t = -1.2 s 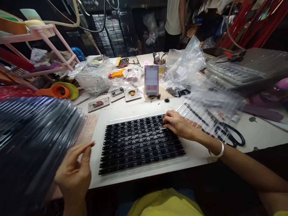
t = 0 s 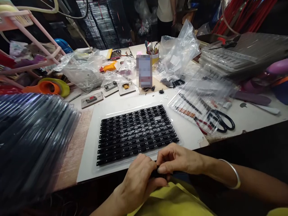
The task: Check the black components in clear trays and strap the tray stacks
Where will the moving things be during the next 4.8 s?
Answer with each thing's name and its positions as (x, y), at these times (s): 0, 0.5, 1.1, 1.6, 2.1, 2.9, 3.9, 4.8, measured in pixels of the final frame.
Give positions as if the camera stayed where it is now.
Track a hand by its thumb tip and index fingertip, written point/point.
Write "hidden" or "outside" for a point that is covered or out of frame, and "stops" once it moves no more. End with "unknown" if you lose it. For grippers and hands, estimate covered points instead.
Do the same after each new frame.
small black component: (157, 172) (157, 117) (157, 117) (156, 117) (157, 115) hidden hidden hidden
left hand: (166, 182)/(159, 168) (134, 119)/(142, 116) (136, 117)/(143, 116) (143, 117)/(143, 116) (141, 114)/(143, 115) (150, 123)/(153, 120) (96, 149)/(99, 145) (91, 163)/(94, 151)
right hand: (157, 170)/(156, 171) (157, 114)/(157, 115) (157, 116)/(158, 116) (157, 117)/(156, 119) (159, 113)/(156, 115) (164, 114)/(164, 115) (163, 111)/(163, 114) (175, 132)/(173, 124)

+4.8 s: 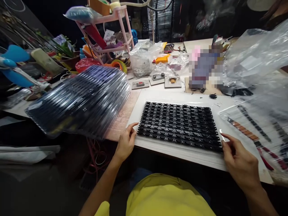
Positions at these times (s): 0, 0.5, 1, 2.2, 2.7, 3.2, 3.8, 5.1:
clear ribbed tray lid: (260, 129) (260, 129) (260, 129) (260, 129) (274, 125) outside (243, 79) (177, 121)
left hand: (135, 132)/(138, 124) (135, 125)/(138, 119) (136, 130)/(138, 124) (143, 133)/(141, 120) (136, 131)/(136, 122) (164, 133)/(168, 128) (192, 116)/(188, 111) (139, 119)/(139, 113)
right hand: (224, 143)/(222, 134) (222, 140)/(223, 130) (224, 141)/(223, 131) outside unknown

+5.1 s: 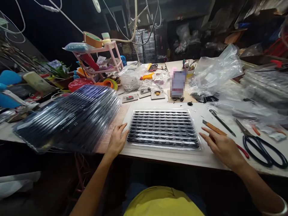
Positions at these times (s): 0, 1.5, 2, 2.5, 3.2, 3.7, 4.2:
clear tray of black components: (162, 128) (162, 128) (165, 139) (168, 154) (158, 135) stops
clear ribbed tray lid: (162, 127) (160, 127) (164, 138) (167, 153) (158, 133) stops
left hand: (128, 128)/(128, 123) (147, 125)/(145, 114) (125, 145)/(132, 135) (123, 151)/(129, 142) (132, 118)/(129, 124) (156, 127)/(152, 114) (157, 126)/(151, 118)
right hand: (200, 133)/(200, 127) (162, 138)/(158, 122) (204, 146)/(193, 134) (217, 158)/(204, 147) (184, 122)/(191, 130) (159, 130)/(159, 117) (159, 129)/(159, 118)

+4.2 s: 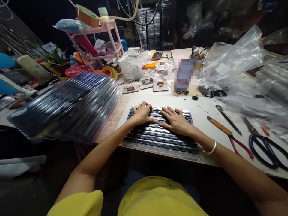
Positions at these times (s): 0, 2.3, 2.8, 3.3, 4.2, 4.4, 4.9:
clear tray of black components: (160, 130) (160, 130) (161, 125) (164, 144) (207, 182) (238, 210) (249, 208)
clear ribbed tray lid: (160, 128) (160, 128) (161, 124) (164, 142) (206, 180) (239, 209) (249, 207)
left hand: (158, 121)/(152, 111) (157, 131)/(152, 114) (142, 126)/(141, 115) (135, 120)/(140, 117) (224, 188)/(211, 162) (242, 211)/(223, 189) (237, 203)/(230, 202)

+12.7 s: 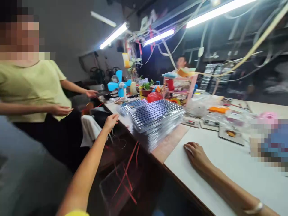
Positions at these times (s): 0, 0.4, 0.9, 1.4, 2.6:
clear tray of black components: hidden (158, 110) (161, 122) (234, 212) (259, 201)
clear ribbed tray lid: hidden (158, 109) (161, 121) (234, 210) (278, 189)
left hand: (120, 113)/(120, 114) (136, 113)/(134, 112) (129, 124)/(131, 125) (183, 160)/(185, 165) (210, 197)/(209, 160)
right hand: (188, 147)/(184, 144) (180, 105)/(179, 105) (187, 116)/(186, 122) unknown

